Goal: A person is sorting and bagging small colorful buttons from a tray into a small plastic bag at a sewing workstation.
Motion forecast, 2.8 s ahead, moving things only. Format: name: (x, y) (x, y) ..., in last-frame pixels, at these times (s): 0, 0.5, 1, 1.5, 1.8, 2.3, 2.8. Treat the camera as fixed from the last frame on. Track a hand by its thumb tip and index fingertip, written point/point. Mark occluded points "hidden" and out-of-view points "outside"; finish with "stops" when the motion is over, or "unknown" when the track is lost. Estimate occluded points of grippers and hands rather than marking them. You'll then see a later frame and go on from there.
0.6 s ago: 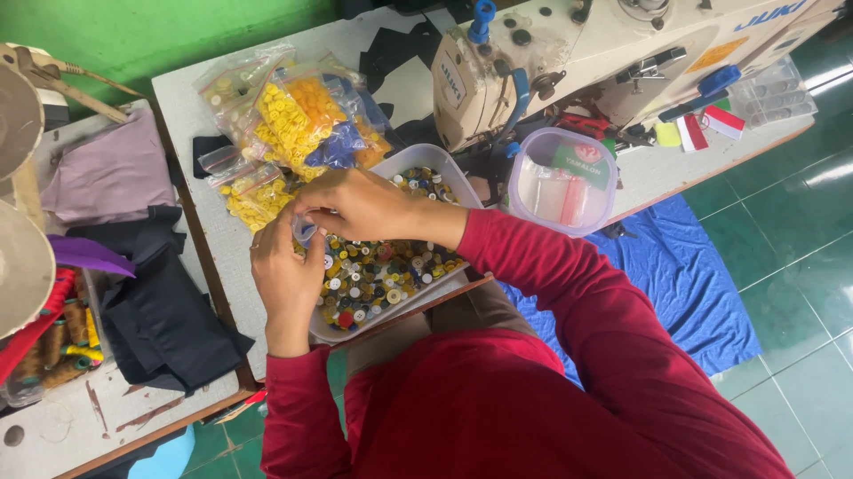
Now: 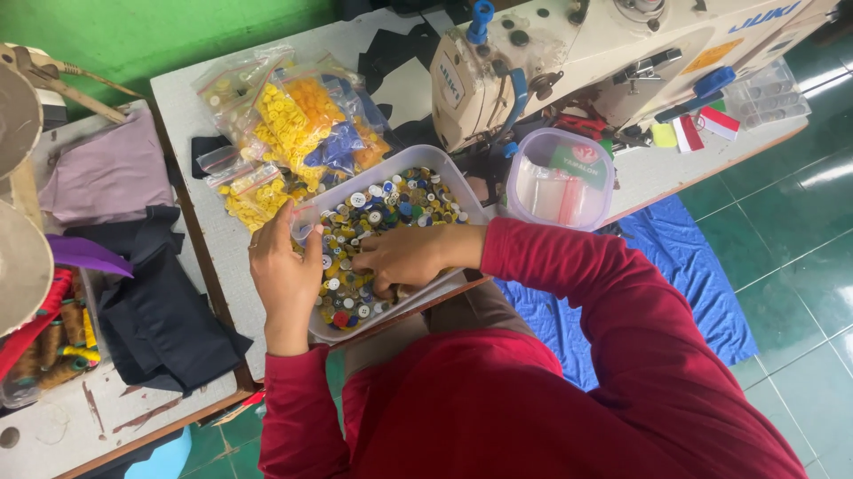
right hand: (404, 287)/(395, 290) (435, 260)/(390, 211) (358, 239)/(331, 231) (383, 250)/(379, 245) (383, 239)/(380, 239) (375, 245)/(364, 242) (371, 244)/(368, 241)

